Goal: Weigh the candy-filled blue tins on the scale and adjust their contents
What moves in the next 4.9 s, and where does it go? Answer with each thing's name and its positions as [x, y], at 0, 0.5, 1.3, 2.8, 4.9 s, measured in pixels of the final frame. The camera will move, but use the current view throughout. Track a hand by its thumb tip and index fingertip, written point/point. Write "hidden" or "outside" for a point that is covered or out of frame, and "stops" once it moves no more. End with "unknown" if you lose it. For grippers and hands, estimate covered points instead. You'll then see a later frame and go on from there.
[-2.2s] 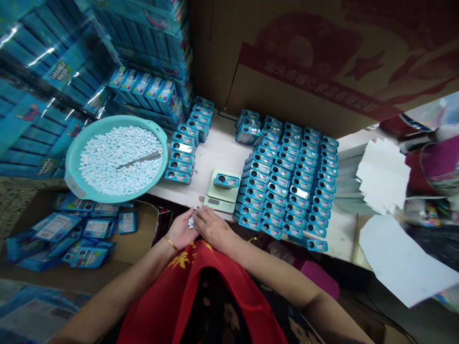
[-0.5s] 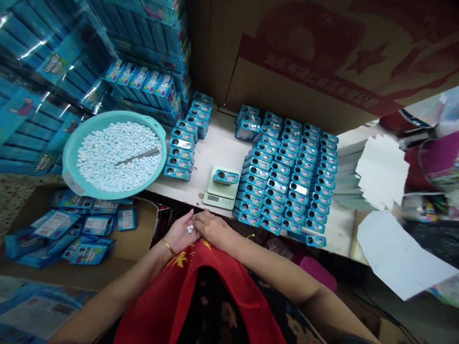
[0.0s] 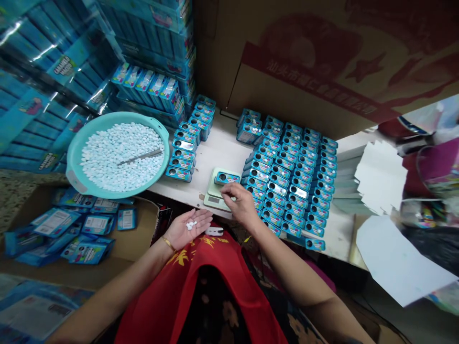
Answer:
blue candy tin: [227, 179] [223, 179] [223, 116] stops
blue candy tin: [248, 133] [248, 133] [243, 127] [223, 182] hidden
handful of white candies: [191, 225] [191, 214] [169, 218] [177, 211] hidden
left hand: [197, 211]/[206, 210] [196, 201]/[197, 206] [175, 206]/[174, 210] [178, 206]/[183, 200] [192, 183]/[195, 186]
right hand: [222, 197]/[217, 196] [223, 188]/[222, 173] [240, 125]/[239, 121] [239, 180]/[235, 175] unknown

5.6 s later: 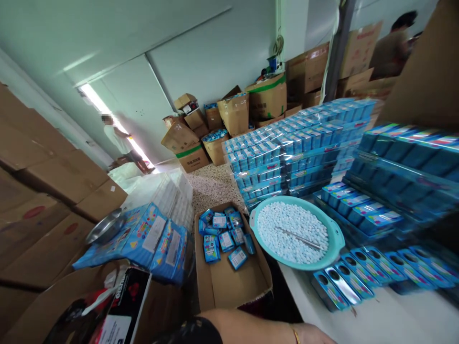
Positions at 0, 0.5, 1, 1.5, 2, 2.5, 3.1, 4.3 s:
handful of white candies: hidden outside outside outside outside outside outside [298, 330]

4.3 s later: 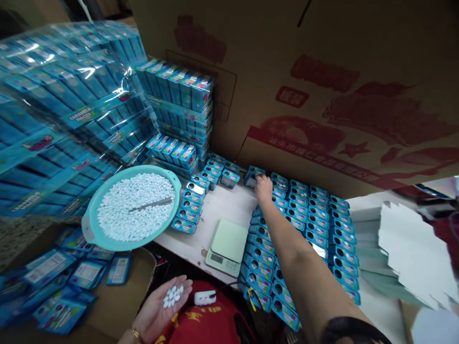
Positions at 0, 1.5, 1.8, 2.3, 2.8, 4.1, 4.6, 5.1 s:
blue candy tin: [254, 181] [233, 244] stops
handful of white candies: [173, 295] [181, 306] [184, 306] [190, 301] [192, 292] [197, 279] [190, 302] [192, 302]
left hand: [179, 281]/[182, 278] [188, 281]/[194, 284] [193, 284]/[197, 288] [199, 283]/[202, 285] [197, 279]/[205, 277] [204, 265]/[214, 265] [198, 275]/[212, 275] [199, 276]/[208, 278]
right hand: [259, 182]/[255, 177] [189, 303]/[185, 299] [190, 306]/[187, 302] [200, 300]/[198, 296] [231, 245]/[225, 236] [229, 244]/[225, 239] [195, 304]/[190, 302] [208, 290]/[203, 288]

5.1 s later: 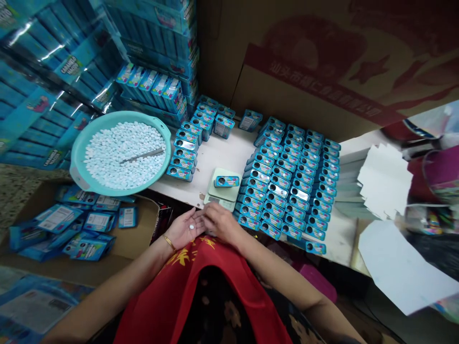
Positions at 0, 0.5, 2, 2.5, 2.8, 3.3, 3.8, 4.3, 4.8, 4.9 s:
blue candy tin: [227, 181] [227, 181] [227, 181] [224, 180] [221, 142] [220, 132] stops
blue candy tin: [251, 119] [251, 119] [251, 119] [251, 119] [251, 119] [249, 119] [225, 174] [225, 179] stops
handful of white candies: hidden hidden hidden hidden hidden [131, 185] [174, 196] [187, 217] [189, 222] [191, 221]
right hand: [205, 216]/[201, 216] [210, 209]/[204, 205] [251, 181]/[249, 173] [232, 187]/[229, 173] [225, 149]/[225, 139] [252, 122]/[254, 112] [234, 177]/[233, 167] [193, 219]/[188, 210] [197, 225]/[195, 225] [199, 223]/[196, 222]

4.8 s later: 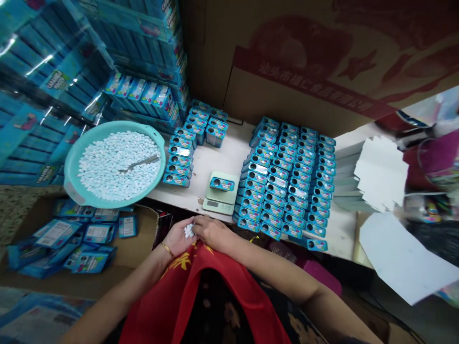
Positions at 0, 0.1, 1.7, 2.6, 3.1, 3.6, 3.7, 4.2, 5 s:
handful of white candies: [189, 230] [190, 228] hidden [183, 209] [188, 222] [188, 223] [185, 227] stops
right hand: [196, 233]/[194, 232] [198, 230]/[195, 230] [195, 210]/[192, 207] [240, 201]/[237, 194] unknown

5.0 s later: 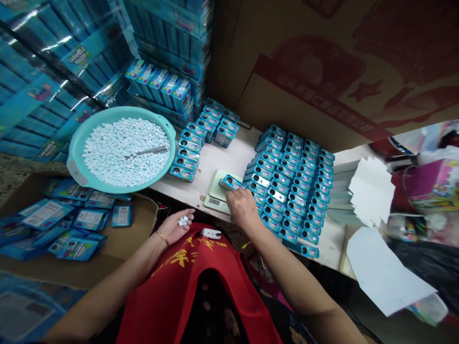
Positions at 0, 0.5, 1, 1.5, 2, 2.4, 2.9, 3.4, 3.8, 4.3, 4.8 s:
blue candy tin: [232, 183] [223, 157] [221, 141] stops
blue candy tin: [249, 223] [249, 223] [249, 223] [250, 223] [232, 186] stops
handful of white candies: [184, 221] [173, 221] [170, 222] [180, 213] [187, 216] [197, 231] [198, 230] [198, 217] [199, 230] [202, 226] [209, 209]
left hand: [189, 212]/[193, 210] [178, 212]/[182, 210] [176, 213]/[179, 210] [188, 205]/[191, 205] [190, 206]/[196, 206] [202, 217]/[208, 218] [204, 218]/[207, 220] [204, 206]/[211, 205] [202, 209]/[216, 213] [204, 210]/[211, 215] [208, 204]/[214, 203]
right hand: [229, 197]/[227, 198] [226, 163]/[225, 154] [250, 203]/[248, 199] [247, 230]/[244, 228] [229, 191]/[226, 191] [205, 232]/[200, 228] [205, 232]/[203, 230] [232, 186]/[227, 181] [203, 234]/[198, 230] [207, 229]/[201, 227] [232, 187]/[226, 181]

